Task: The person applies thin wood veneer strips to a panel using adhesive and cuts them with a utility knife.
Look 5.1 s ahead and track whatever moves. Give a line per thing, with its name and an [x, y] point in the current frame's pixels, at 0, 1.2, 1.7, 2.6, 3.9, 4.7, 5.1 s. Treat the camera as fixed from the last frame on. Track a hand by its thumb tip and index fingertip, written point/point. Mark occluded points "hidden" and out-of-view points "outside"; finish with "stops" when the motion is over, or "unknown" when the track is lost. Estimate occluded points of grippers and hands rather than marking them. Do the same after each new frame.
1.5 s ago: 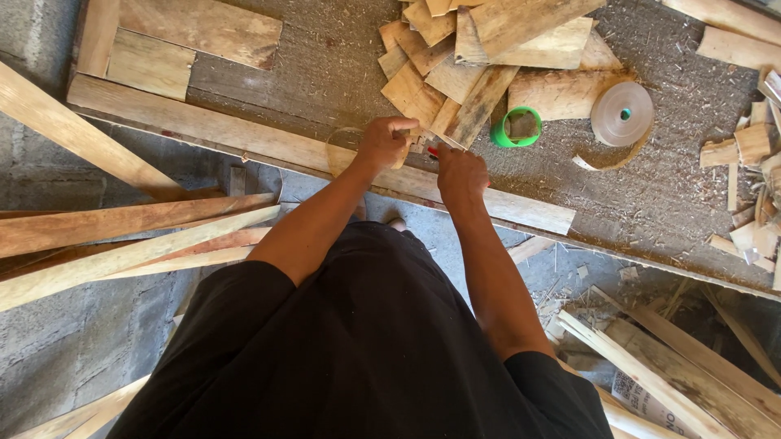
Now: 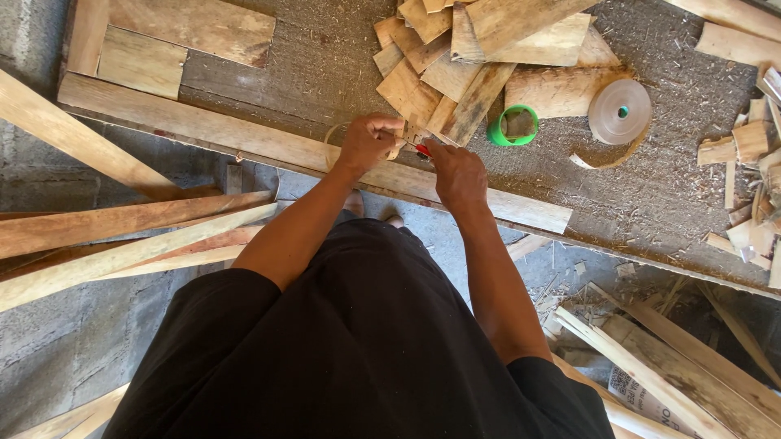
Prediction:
strip of brown paper tape: [343, 156] [345, 157] [344, 155] [387, 154] [382, 160] [381, 162] [387, 163]
right hand: [437, 160]/[428, 141] [441, 157]/[429, 138] [448, 164]/[444, 157] [438, 160]/[427, 141] [432, 154]/[421, 136] [435, 154]/[425, 134] [440, 161]/[437, 153]

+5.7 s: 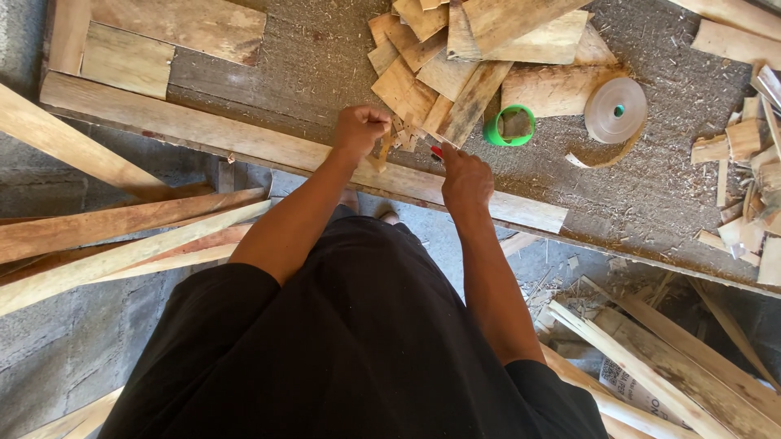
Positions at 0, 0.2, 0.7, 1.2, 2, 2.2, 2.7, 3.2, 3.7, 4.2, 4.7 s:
red utility knife: [438, 152] [436, 148] [441, 144] [440, 145] [430, 150] [429, 149] [426, 148] [422, 148] [443, 159] stops
strip of brown paper tape: [382, 154] [385, 142] [341, 135] [319, 141] [388, 158] [388, 160] [385, 163] [387, 167] [391, 165] [401, 146] [396, 143]
left hand: [389, 126]/[388, 120] [382, 122]/[380, 114] [333, 97]/[336, 86] [322, 107]/[320, 99] [403, 139]/[406, 124] [403, 141]/[409, 123] [403, 141]/[409, 124] [406, 143]/[414, 127] [402, 143]/[392, 129] [404, 135]/[399, 116] [391, 124]/[392, 120]
right hand: [453, 169]/[446, 155] [449, 161]/[442, 142] [449, 155]/[446, 135] [447, 157]/[446, 135] [441, 159]/[433, 138] [441, 157]/[433, 137] [440, 157]/[431, 137] [437, 159]/[429, 143] [458, 173]/[451, 160] [458, 172]/[451, 152] [450, 164]/[449, 145]

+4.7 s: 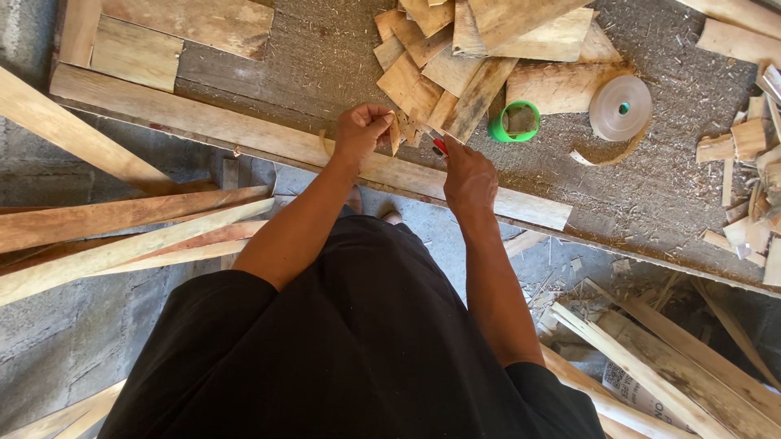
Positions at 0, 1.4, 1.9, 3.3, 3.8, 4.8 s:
red utility knife: [441, 146] [425, 144] [424, 143] [444, 152] [443, 145] [419, 148]
strip of brown paper tape: [394, 137] [383, 159] [384, 160] [385, 159] [384, 145] [386, 159]
left hand: [390, 117]/[390, 114] [402, 138]/[411, 119] [402, 140]/[410, 118] [402, 135]/[390, 120] [397, 130]/[396, 107] [399, 141]/[403, 121]
right hand: [447, 156]/[446, 137] [437, 154]/[428, 134] [436, 153]/[428, 134] [459, 166]/[452, 149] [449, 156]/[448, 137] [434, 157]/[422, 138]

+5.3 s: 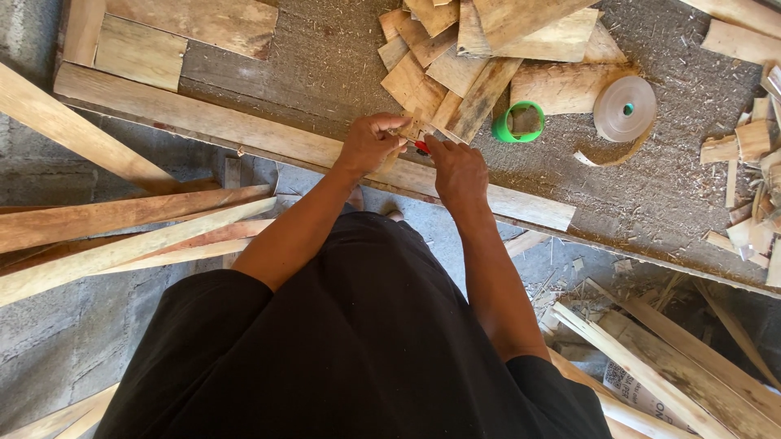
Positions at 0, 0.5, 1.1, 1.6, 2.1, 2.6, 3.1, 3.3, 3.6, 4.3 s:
red utility knife: [423, 146] [422, 145] [428, 148] [443, 152] [429, 159] [437, 155] [439, 155] [432, 152] [428, 151] [423, 147]
strip of brown paper tape: [389, 160] [388, 161] [392, 161] [399, 152] [405, 154] [410, 148] [401, 154] stops
left hand: [404, 139]/[409, 120] [403, 138]/[409, 121] [409, 129]/[419, 114] [410, 132]/[404, 129] [405, 143]/[401, 135] [406, 149]/[405, 146] [408, 135]/[412, 124] stops
right hand: [440, 156]/[428, 139] [438, 156]/[427, 137] [443, 160]/[439, 151] [452, 165]/[448, 148] [410, 164]/[422, 155] [417, 159]/[431, 148] [438, 162]/[442, 145] [436, 162]/[436, 141] stops

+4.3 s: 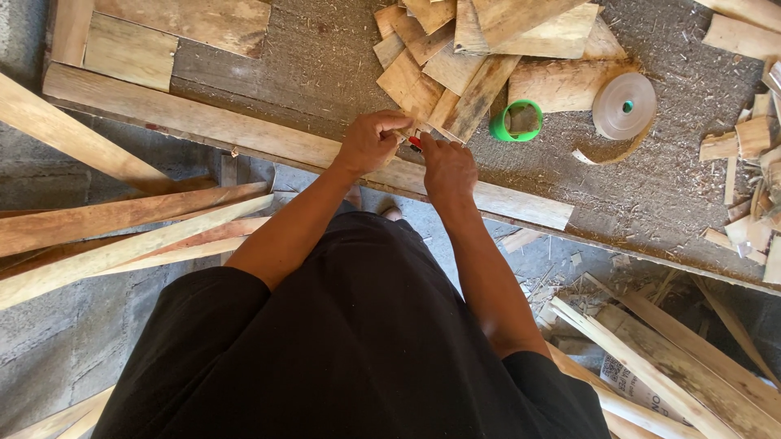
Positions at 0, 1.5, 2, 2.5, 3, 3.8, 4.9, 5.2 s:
red utility knife: [417, 143] [436, 153] [425, 150] [418, 144] [417, 143] [424, 148] stops
left hand: [396, 136]/[411, 121] [398, 129]/[392, 118] [398, 126]/[399, 108] [399, 132]/[408, 121] [399, 133]/[410, 117] [406, 132]/[416, 112] [402, 131]/[397, 124] [400, 131]/[400, 125]
right hand: [431, 155]/[425, 139] [439, 166]/[442, 146] [429, 160]/[430, 141] [425, 153]/[423, 135] [426, 152]/[422, 135] [438, 160]/[436, 153] [435, 159]/[437, 141] [431, 159]/[433, 139]

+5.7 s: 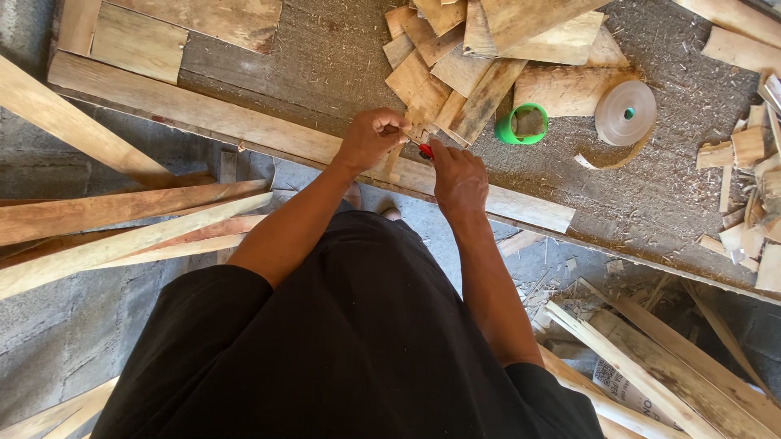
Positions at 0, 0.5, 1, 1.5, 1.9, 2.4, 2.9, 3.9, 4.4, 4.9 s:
red utility knife: [427, 150] [426, 148] [425, 147] [430, 153] [440, 159] [440, 157] [442, 153] [427, 146] stops
strip of brown paper tape: [393, 157] [394, 158] [393, 159] [399, 161] [405, 133] [404, 121] [402, 131] [394, 153] stops
left hand: [407, 136]/[408, 127] [407, 140]/[414, 125] [406, 140]/[414, 125] [410, 139]/[421, 125] [403, 124]/[413, 114] [399, 119]/[404, 106] [399, 120]/[396, 114] [406, 135]/[413, 117] [406, 136]/[416, 119] [412, 133]/[422, 117]
right hand: [433, 160]/[433, 140] [434, 158]/[433, 138] [436, 157]/[431, 138] [442, 164]/[440, 152] [448, 171]/[449, 161] [446, 170]/[449, 160] [443, 166]/[448, 145] [436, 155]/[434, 137] [435, 152]/[432, 137] [439, 162]/[435, 152]

